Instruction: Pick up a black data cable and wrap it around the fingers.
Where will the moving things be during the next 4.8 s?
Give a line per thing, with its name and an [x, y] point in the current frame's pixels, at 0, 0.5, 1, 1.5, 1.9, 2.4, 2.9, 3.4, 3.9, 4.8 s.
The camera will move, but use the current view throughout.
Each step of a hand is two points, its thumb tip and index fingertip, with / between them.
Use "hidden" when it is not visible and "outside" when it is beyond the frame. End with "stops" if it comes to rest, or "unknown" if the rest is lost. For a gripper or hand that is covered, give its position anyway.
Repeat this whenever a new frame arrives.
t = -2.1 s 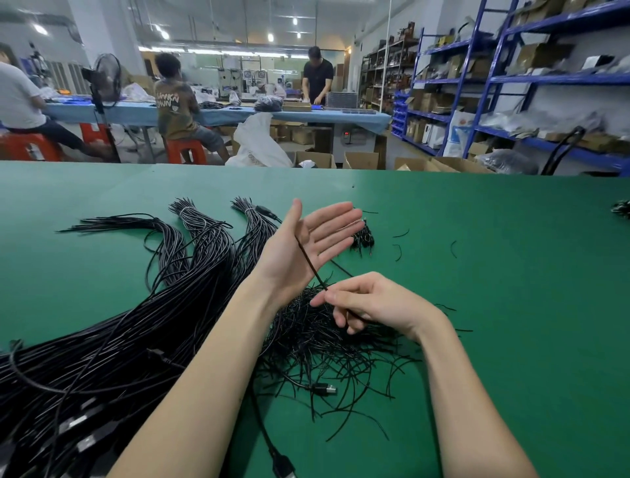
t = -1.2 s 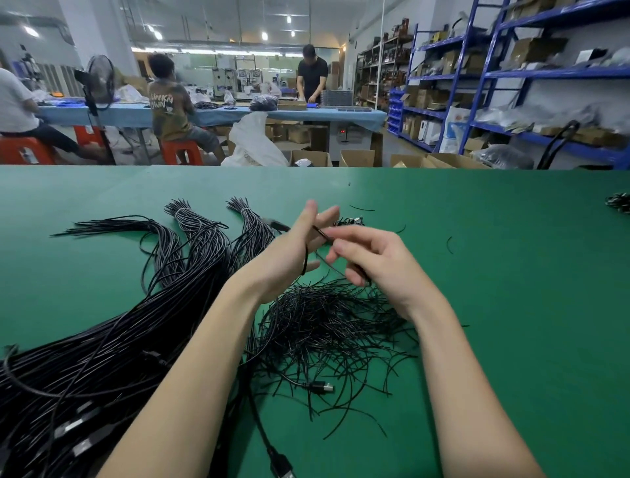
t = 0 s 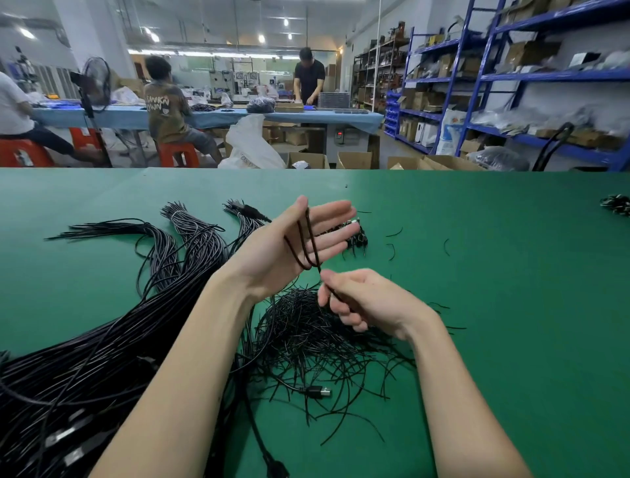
black USB data cable: [307, 246] [316, 282] [322, 266] [328, 275] [347, 279] [344, 265] [343, 275] [357, 271] [364, 277] [372, 265]
left hand: [310, 202]/[350, 212] [347, 258]/[359, 282] [344, 240]/[349, 252] [357, 262]/[365, 276] [364, 265]/[372, 287] [344, 238]/[359, 251] [363, 274]/[373, 273] [364, 258]/[378, 267] [371, 271]/[366, 272] [370, 274]/[369, 275]
right hand: [315, 272]/[319, 303] [345, 254]/[337, 261] [337, 264]/[333, 258] [346, 242]/[353, 233] [340, 232]/[354, 262] [353, 248]/[352, 241] [346, 239]/[349, 239] [346, 232]/[356, 262] [370, 234]/[383, 268] [375, 228]/[389, 263]

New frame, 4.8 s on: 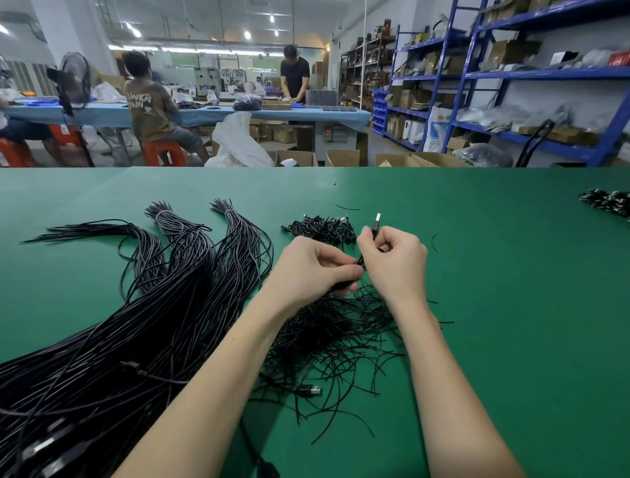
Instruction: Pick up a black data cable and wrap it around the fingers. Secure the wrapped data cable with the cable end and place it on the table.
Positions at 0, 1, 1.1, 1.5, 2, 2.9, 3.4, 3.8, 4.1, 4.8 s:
black USB data cable: [360, 262] [305, 254] [305, 255] [322, 250] [341, 250] [330, 245] [343, 253] [342, 305] [341, 285] [309, 251]
black twist tie: hidden [341, 284] [338, 281] [331, 253] [334, 257] [332, 251] [338, 258] [329, 284] [324, 267] hidden
left hand: [359, 272]/[358, 273] [313, 250]/[313, 251] [315, 251]/[314, 251] [325, 257]/[322, 258] [334, 266]/[335, 260] [326, 243]/[335, 248] [333, 255]/[343, 253] [333, 299]/[331, 293] [329, 281]/[321, 275] [327, 258]/[328, 254]
right hand: [362, 225]/[377, 260] [339, 292]/[341, 292] [338, 292]/[340, 290] [333, 256]/[334, 252] [330, 265]/[331, 266] [337, 257]/[335, 251] [340, 268]/[334, 260] [330, 292]/[333, 284] [323, 268]/[332, 267] [327, 254]/[329, 255]

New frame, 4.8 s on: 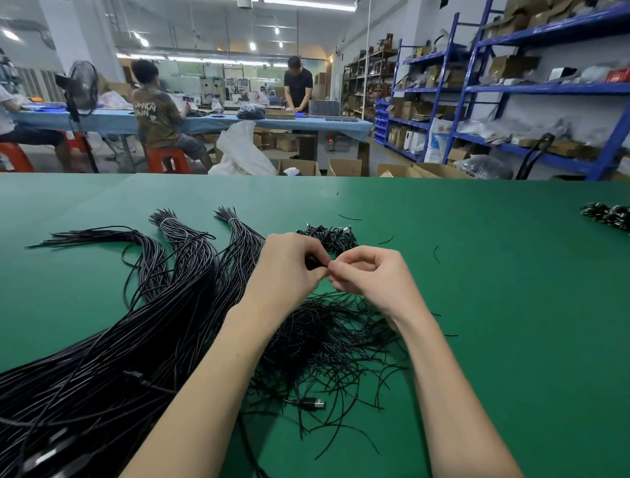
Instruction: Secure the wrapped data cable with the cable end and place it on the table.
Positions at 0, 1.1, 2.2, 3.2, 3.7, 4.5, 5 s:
black USB data cable: [314, 262] [327, 270] [326, 267] [325, 271] [329, 276] [327, 274] [334, 261]
left hand: [332, 270]/[333, 265] [339, 273]/[348, 270] [334, 264]/[333, 263] [314, 246]/[323, 260] [330, 268]/[333, 265] [334, 270]/[324, 259] [331, 255]/[339, 255]
right hand: [331, 266]/[334, 267] [345, 268]/[345, 273] [336, 256]/[333, 261] [334, 263]/[331, 263] [333, 261]/[330, 264] [337, 256]/[336, 257] [343, 255]/[341, 259]

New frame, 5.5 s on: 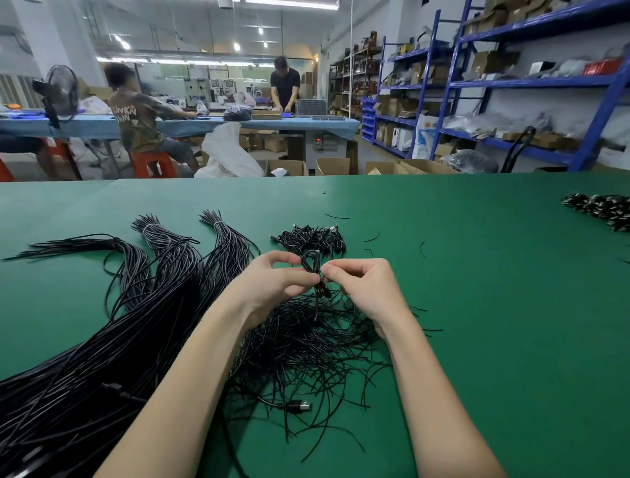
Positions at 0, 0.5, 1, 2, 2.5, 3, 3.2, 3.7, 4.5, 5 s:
black USB data cable: [316, 272] [310, 271] [313, 269] [303, 279] [316, 285] [313, 285] [320, 282] [326, 269] [322, 261] [316, 247]
black twist tie: [321, 273] [317, 272] [328, 269] [318, 277] [322, 283] [321, 278] [329, 276] [334, 273] [325, 257] [317, 255]
left hand: [316, 282]/[303, 262] [322, 281]/[324, 272] [313, 267]/[326, 264] [312, 274]/[325, 273] [322, 283]/[325, 275] [321, 280]/[323, 267] [329, 277]/[326, 253] [317, 271]/[327, 272] [317, 264]/[320, 253] [311, 259]/[312, 248]
right hand: [321, 264]/[322, 266] [318, 270]/[318, 270] [328, 269]/[327, 271] [317, 281]/[316, 269] [318, 289]/[322, 281] [322, 279]/[324, 282] [328, 277]/[327, 279] [335, 265]/[334, 272] [323, 263]/[323, 269] [318, 257]/[318, 260]

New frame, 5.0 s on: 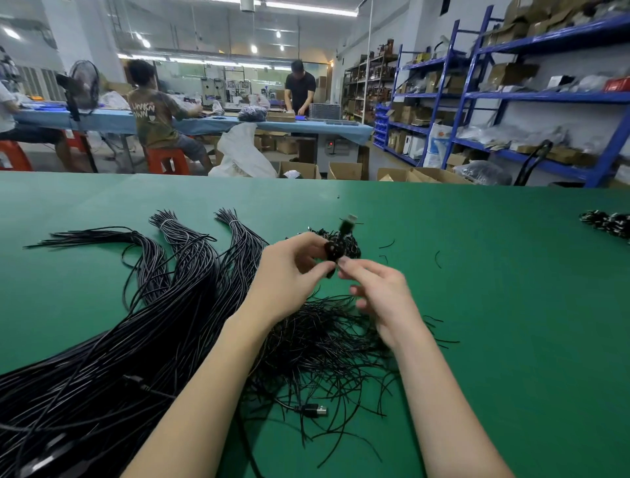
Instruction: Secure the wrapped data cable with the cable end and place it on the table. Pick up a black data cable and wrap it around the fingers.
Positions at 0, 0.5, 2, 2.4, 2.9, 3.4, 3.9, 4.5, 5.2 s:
black USB data cable: hidden hidden hidden hidden hidden hidden [296, 281] [339, 262] [292, 271]
left hand: [332, 263]/[333, 251] [346, 263]/[335, 254] [303, 288]/[304, 291] [302, 288]/[304, 292] [294, 277]/[297, 277] [263, 286]/[251, 282] [312, 269]/[304, 273] [320, 241]/[333, 270] [275, 224]/[308, 218]
right hand: [339, 260]/[338, 264] [344, 261]/[336, 268] [343, 249]/[346, 235] [345, 256]/[346, 246] [332, 290]/[328, 288] [306, 299]/[300, 302] [281, 291]/[279, 291] [352, 268]/[346, 264] [307, 297]/[297, 309]

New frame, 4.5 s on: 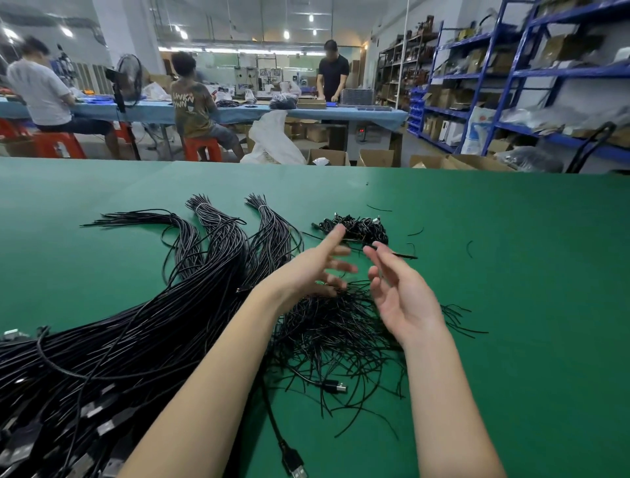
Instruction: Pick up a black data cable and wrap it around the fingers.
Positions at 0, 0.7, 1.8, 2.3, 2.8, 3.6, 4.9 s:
black USB data cable: [362, 246] [315, 254] [339, 237] [315, 264] [353, 224] [323, 265] [338, 262]
left hand: [344, 224]/[357, 255] [300, 207]/[333, 201] [338, 205]/[368, 222] [347, 222]/[382, 254] [357, 235]/[349, 258] [351, 222]/[396, 240] [363, 243]/[372, 253]
right hand: [376, 253]/[370, 249] [330, 278]/[320, 290] [352, 243]/[342, 248] [344, 276]/[359, 296] [363, 249]/[345, 253] [341, 292]/[340, 302] [352, 258]/[353, 252]

